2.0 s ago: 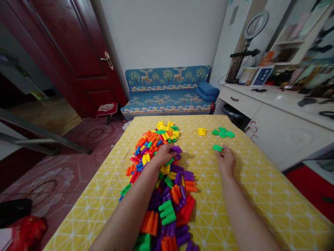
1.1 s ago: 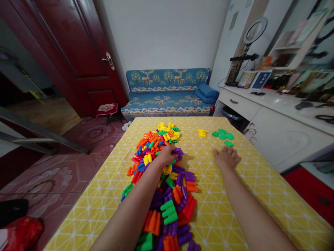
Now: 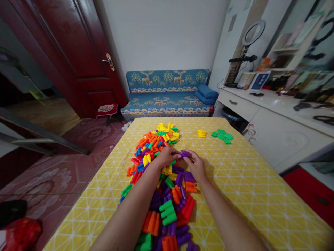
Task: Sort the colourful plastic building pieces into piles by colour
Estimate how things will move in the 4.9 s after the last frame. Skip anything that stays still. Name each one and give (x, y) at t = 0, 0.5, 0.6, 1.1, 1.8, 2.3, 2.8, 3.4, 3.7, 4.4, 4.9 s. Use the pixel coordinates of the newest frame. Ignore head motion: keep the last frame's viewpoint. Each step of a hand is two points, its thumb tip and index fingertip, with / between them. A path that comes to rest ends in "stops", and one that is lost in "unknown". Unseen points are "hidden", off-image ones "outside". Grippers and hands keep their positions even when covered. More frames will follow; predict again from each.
purple plastic building piece: (185, 154) (206, 158) (205, 157) (210, 156) (231, 153) stops
purple plastic building piece: hidden hidden hidden hidden (179, 169) (183, 168) (186, 166) (197, 165) (197, 165) (197, 166) (241, 158)
yellow plastic building piece: (201, 133) (201, 133) (201, 133) (201, 133) (201, 133) (201, 133) (201, 133) (201, 133) (199, 133) (195, 135) (195, 135)
left hand: (180, 157)/(180, 160) (179, 154)/(178, 161) (179, 155)/(177, 161) (179, 155)/(178, 160) (179, 154)/(177, 160) (175, 172)/(180, 166) (178, 170)/(178, 166) stops
right hand: (186, 156)/(186, 150) (206, 157)/(207, 153) (208, 156)/(210, 151) (211, 157)/(210, 153) (209, 156)/(211, 151) (183, 170)/(181, 162) (188, 165)/(184, 163) (201, 139)/(202, 132) (200, 137)/(196, 130) (195, 166)/(194, 162) (245, 161)/(243, 157)

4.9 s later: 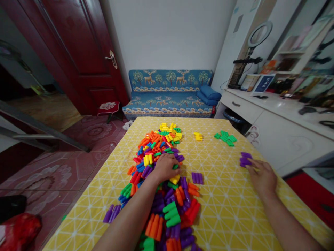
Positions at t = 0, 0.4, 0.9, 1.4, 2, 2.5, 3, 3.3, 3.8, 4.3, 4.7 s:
purple plastic building piece: (197, 178) (197, 179) (246, 172) (249, 172) stops
green plastic building piece: (176, 167) (176, 167) (176, 167) (176, 167) (174, 165) (176, 161) (182, 164) (212, 150) (225, 139) (225, 139) hidden
left hand: (180, 171)/(180, 168) (181, 171)/(180, 168) (181, 171)/(180, 168) (180, 171)/(180, 168) (180, 168)/(181, 155) (178, 167)/(179, 154) (181, 166)/(180, 161) (178, 167)/(178, 163) stops
right hand: (249, 165)/(247, 160) (199, 182)/(193, 173) (242, 171)/(240, 166) (237, 160)/(238, 155) (192, 169)/(191, 156) (182, 165)/(178, 156) (178, 167)/(176, 164) (211, 148)/(211, 147) (213, 154)/(212, 151) (207, 153)/(206, 147) (195, 145)/(195, 137)

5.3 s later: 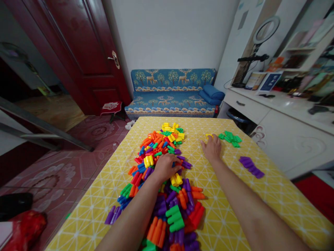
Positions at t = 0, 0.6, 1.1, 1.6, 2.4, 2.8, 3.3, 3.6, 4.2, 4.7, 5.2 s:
yellow plastic building piece: (176, 180) (176, 180) (176, 180) (178, 180) (205, 150) (204, 141) stops
left hand: (181, 168)/(181, 164) (180, 167)/(181, 165) (179, 165)/(181, 164) (173, 183)/(185, 182) (178, 176)/(182, 172) (179, 180)/(184, 177) (183, 151)/(187, 147) (183, 133)/(182, 127) (180, 132)/(178, 128) (172, 146)/(174, 141) (194, 150)/(195, 142)
right hand: (202, 141)/(208, 136) (196, 145)/(202, 137) (193, 162)/(192, 155) (196, 190)/(191, 174) (207, 153)/(211, 148) (198, 156)/(198, 151) (192, 152)/(190, 151) (192, 153)/(190, 151) (192, 152)/(191, 150) (193, 151)/(193, 149) (198, 147)/(197, 146)

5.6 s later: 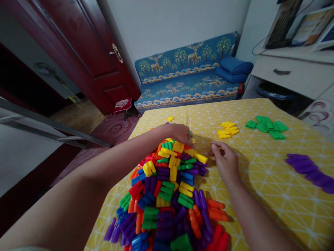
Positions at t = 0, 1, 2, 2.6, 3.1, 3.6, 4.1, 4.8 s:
yellow plastic building piece: (201, 158) (207, 151) (219, 123) (218, 126) stops
yellow plastic building piece: hidden hidden (174, 167) (178, 167) (237, 143) (242, 142) stops
orange plastic building piece: (137, 141) (137, 141) (137, 141) (137, 141) (137, 141) (141, 140) (146, 138) hidden
left hand: (193, 146)/(187, 145) (179, 164)/(189, 158) (174, 170)/(183, 165) (172, 168)/(179, 164) (169, 167)/(174, 164) unknown
right hand: (213, 145)/(212, 143) (210, 146)/(211, 142) (218, 126)/(219, 122) (177, 173)/(174, 161) (235, 146)/(239, 141) (234, 151)/(232, 146) (234, 151)/(231, 146) (238, 150)/(238, 145)

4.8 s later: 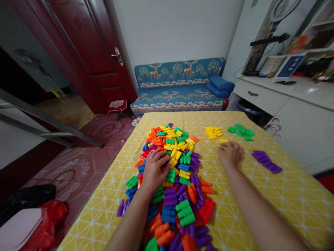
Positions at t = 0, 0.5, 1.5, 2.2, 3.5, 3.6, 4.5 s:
yellow plastic building piece: (224, 141) (219, 136) stops
yellow plastic building piece: hidden (189, 142) (188, 141) (200, 144) (212, 141) stops
yellow plastic building piece: hidden hidden hidden hidden (213, 176) (213, 176) (228, 164)
right hand: (222, 148)/(222, 144) (216, 144)/(217, 140) (191, 151)/(185, 144) (194, 146)/(194, 141) (218, 148)/(217, 146) (217, 148)/(217, 146) (224, 167)/(220, 162)

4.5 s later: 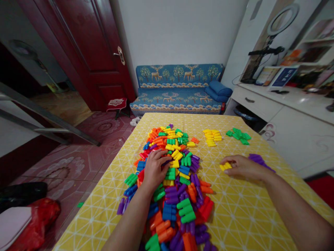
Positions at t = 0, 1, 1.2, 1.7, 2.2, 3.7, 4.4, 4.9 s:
yellow plastic building piece: (225, 166) (221, 150) (221, 149) (221, 143) (220, 142) (221, 141) (221, 141) hidden
yellow plastic building piece: (191, 144) (191, 144) (191, 144) (191, 144) (191, 144) (220, 149) (217, 141) hidden
right hand: (222, 169)/(218, 164) (223, 146)/(223, 153) (224, 145)/(229, 145) (219, 150)/(223, 152) (220, 148)/(223, 148) (218, 152)/(221, 149) (216, 149)/(216, 146) (204, 144)/(216, 133)

